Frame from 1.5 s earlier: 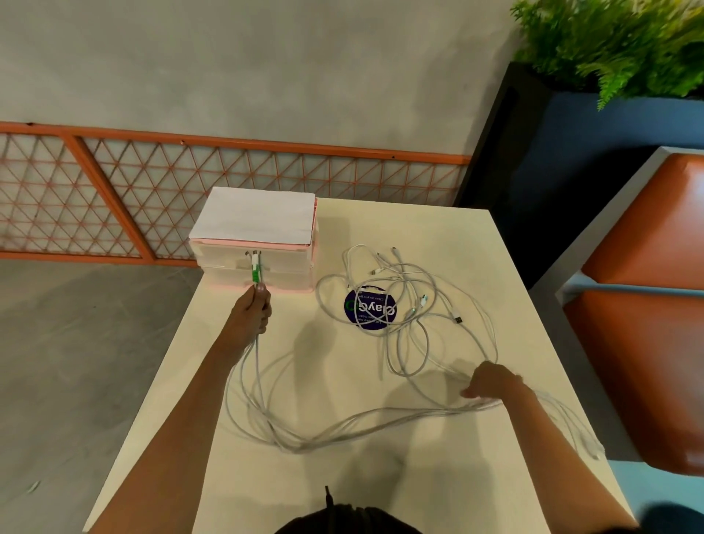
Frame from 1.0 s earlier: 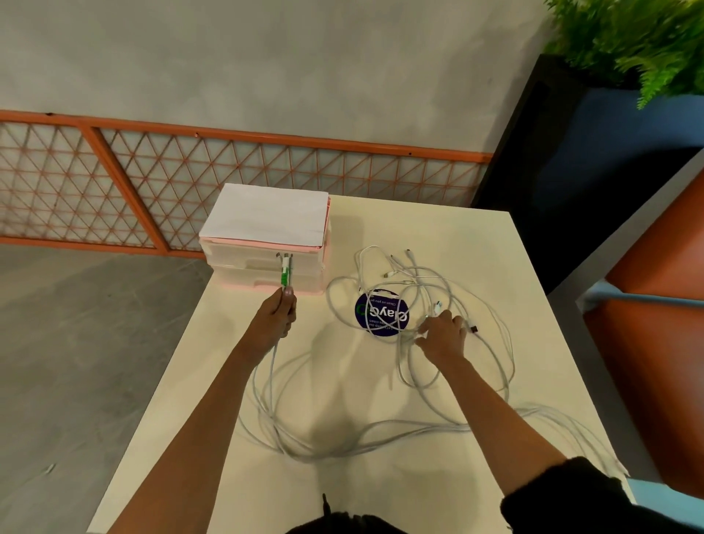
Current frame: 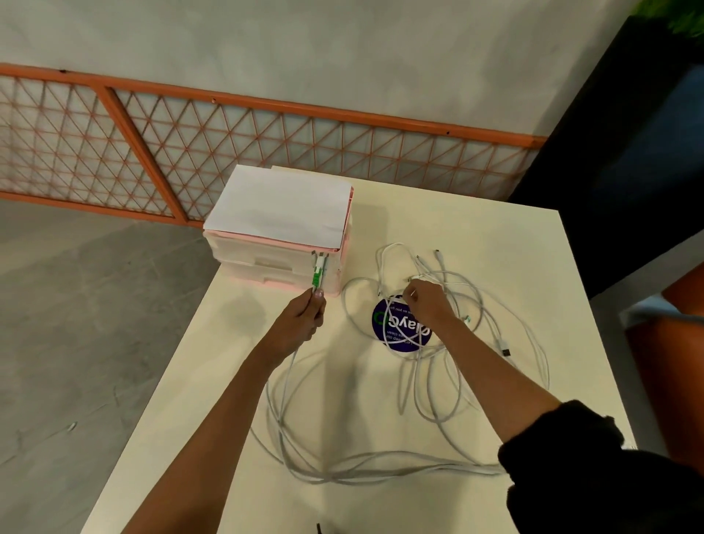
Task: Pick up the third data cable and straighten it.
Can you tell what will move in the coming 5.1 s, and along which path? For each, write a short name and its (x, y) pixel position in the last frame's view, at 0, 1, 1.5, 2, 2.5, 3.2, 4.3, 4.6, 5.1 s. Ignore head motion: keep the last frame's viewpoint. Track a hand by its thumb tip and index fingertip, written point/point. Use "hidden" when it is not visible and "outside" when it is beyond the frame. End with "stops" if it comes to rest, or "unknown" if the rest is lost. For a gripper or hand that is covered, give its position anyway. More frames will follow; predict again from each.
bundle of white data cables: (352, 473) (355, 455) (364, 471) (371, 481) (366, 494) (353, 466) (364, 480) (359, 468) (348, 460)
thin white data cable: (521, 324) (499, 301) (472, 270) (368, 287) (355, 320) (386, 316) (355, 270) (374, 290) (386, 287)
left hand: (321, 290)/(316, 312) (327, 279)/(323, 302) (325, 264)/(332, 289) (320, 245)/(342, 270) (336, 254)/(348, 284) (184, 201)/(207, 229) (304, 248)/(316, 275) (243, 228)/(262, 255) (198, 238)/(221, 261)
right hand: (411, 293)/(407, 296) (402, 247)/(396, 244) (461, 71)/(451, 60) (361, 216)/(359, 210) (347, 233)/(343, 246) (437, 337)/(431, 348) (366, 282)/(367, 284) (436, 325)/(433, 331) (503, 320)/(495, 319)

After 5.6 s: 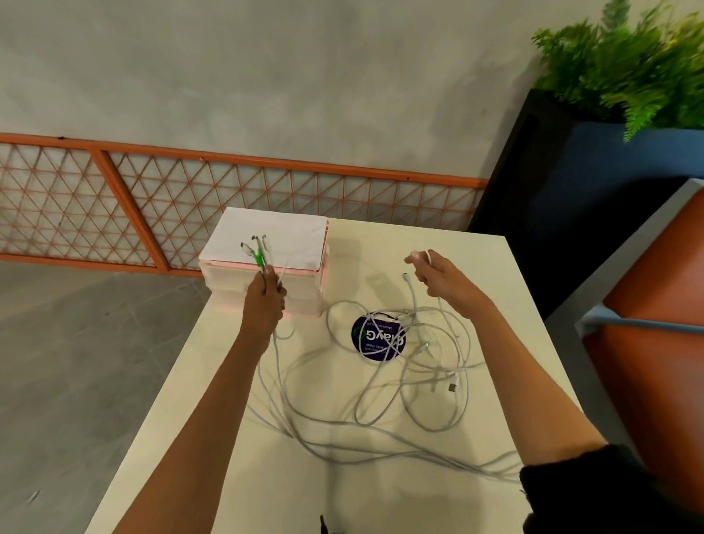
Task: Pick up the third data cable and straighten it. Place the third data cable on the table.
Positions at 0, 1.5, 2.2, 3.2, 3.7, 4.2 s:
bundle of white data cables: (357, 449) (363, 457) (365, 457) (332, 454) (315, 459) (304, 509)
thin white data cable: (418, 253) (355, 282) (371, 245) (327, 427) hidden hidden
left hand: (268, 265)/(277, 285) (317, 291)/(324, 310) (299, 292)/(313, 308) (223, 272)/(236, 293) (230, 262)/(241, 284) (188, 274)/(200, 291)
right hand: (412, 253)/(405, 267) (412, 391)/(410, 383) (396, 263)/(382, 277) (414, 432)/(412, 421) (235, 353)/(240, 351) (233, 372)/(252, 399)

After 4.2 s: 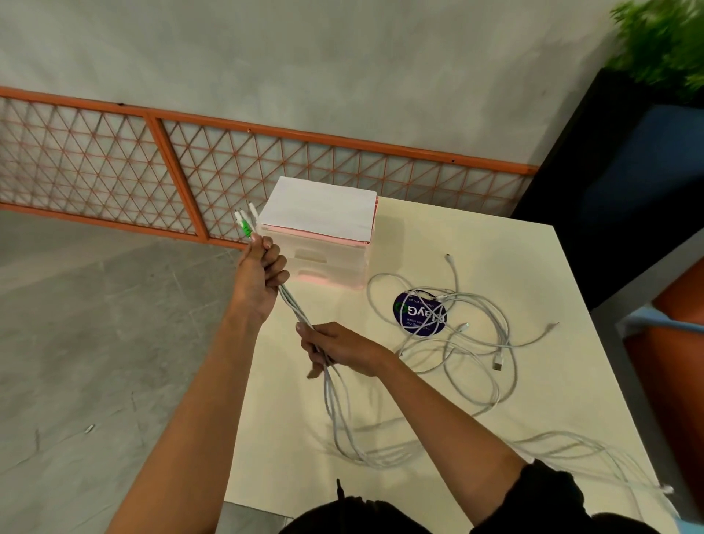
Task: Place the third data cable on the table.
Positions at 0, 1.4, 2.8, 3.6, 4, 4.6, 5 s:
bundle of white data cables: (357, 454) (397, 425) (404, 397) (401, 399) (378, 369) (380, 369) (390, 377)
left hand: (257, 232)/(269, 248) (321, 323)/(316, 343) (250, 299)/(275, 307) (271, 294)/(296, 309) (254, 287)/(276, 302) (223, 293)/(247, 308) (230, 298)/(255, 313)
right hand: (295, 326)/(311, 352) (331, 350)/(333, 372) (355, 316)/(364, 341) (334, 338)/(344, 363) (362, 384)/(394, 388) (488, 424)/(527, 433) (517, 440)/(546, 449)

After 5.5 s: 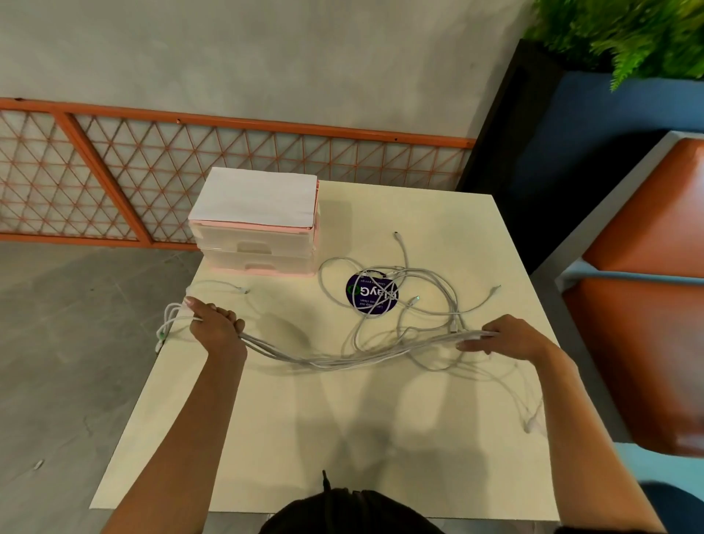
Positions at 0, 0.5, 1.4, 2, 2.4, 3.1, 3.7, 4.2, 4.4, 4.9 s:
bundle of white data cables: (347, 361) (378, 380) (384, 373) (388, 383) (390, 391) (377, 397) (365, 392) (362, 401) (367, 394) (355, 386)
gray-white USB data cable: (454, 301) (454, 301) (454, 301) (454, 301) (454, 301) (454, 301) (454, 301) (454, 301) (454, 301) (421, 306)
left hand: (187, 294)/(215, 310) (240, 290)/(262, 314) (201, 304)/(223, 308) unknown
right hand: (458, 343)/(488, 355) (478, 339)/(496, 360) (566, 392)/(564, 389) unknown

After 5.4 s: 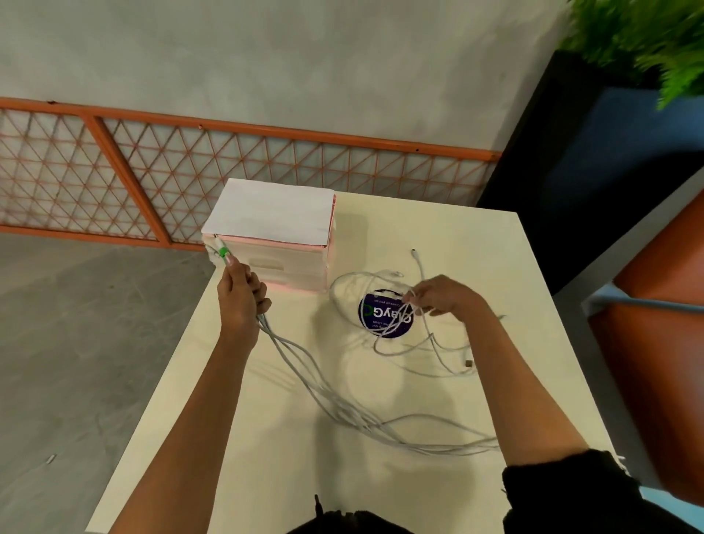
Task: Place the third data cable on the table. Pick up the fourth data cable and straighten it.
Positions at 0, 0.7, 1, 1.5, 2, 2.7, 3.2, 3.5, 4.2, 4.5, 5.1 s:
bundle of white data cables: (368, 427) (375, 435) (380, 439) (380, 439) (382, 424) (375, 404) (384, 409) (374, 404) (373, 398) (377, 405) (388, 411)
gray-white USB data cable: (416, 308) (412, 305) (386, 336) (385, 340) (403, 299) (448, 315) (396, 344) (393, 335) (457, 249) (431, 226) (358, 258)
left hand: (229, 253)/(245, 280) (269, 244)/(281, 266) (287, 249)/(307, 263) (285, 249)/(302, 258) (240, 245)/(255, 259) (219, 244)/(238, 259) (241, 233)/(257, 249) (222, 230)/(241, 247) (193, 248)/(213, 261) (220, 249)/(237, 263) (309, 244)/(313, 260)
right hand: (409, 299)/(405, 302) (379, 246)/(378, 232) (332, 287)/(339, 278) (365, 304)/(353, 295) (406, 292)/(397, 289) (487, 319)/(475, 307) (367, 308)/(365, 302) (393, 346)/(392, 341) (458, 247)/(463, 254) (432, 230)/(433, 252) (354, 254)/(348, 249)

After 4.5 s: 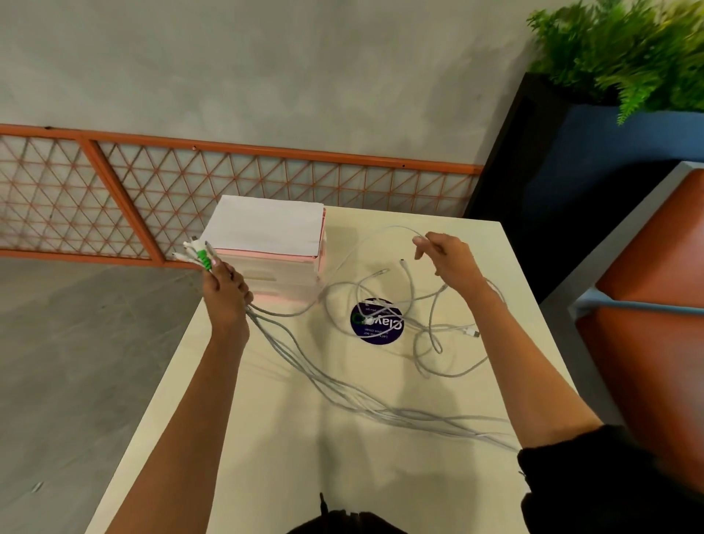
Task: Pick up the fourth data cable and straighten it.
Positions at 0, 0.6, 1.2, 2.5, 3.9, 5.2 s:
bundle of white data cables: (368, 406) (379, 411) (375, 400) (374, 399) (372, 407) (345, 362)
gray-white USB data cable: (412, 232) (345, 265) (358, 285) (379, 261) (382, 357) hidden
left hand: (214, 260)/(231, 273) (299, 254)/(303, 268) (269, 228)/(266, 236) (260, 236)/(259, 246) (244, 239)/(258, 260) (164, 262)/(183, 276)
right hand: (415, 237)/(417, 258) (343, 262)/(336, 258) (409, 322)/(399, 319) (409, 270)/(399, 261) (309, 324)/(299, 303) (338, 346)/(370, 371)

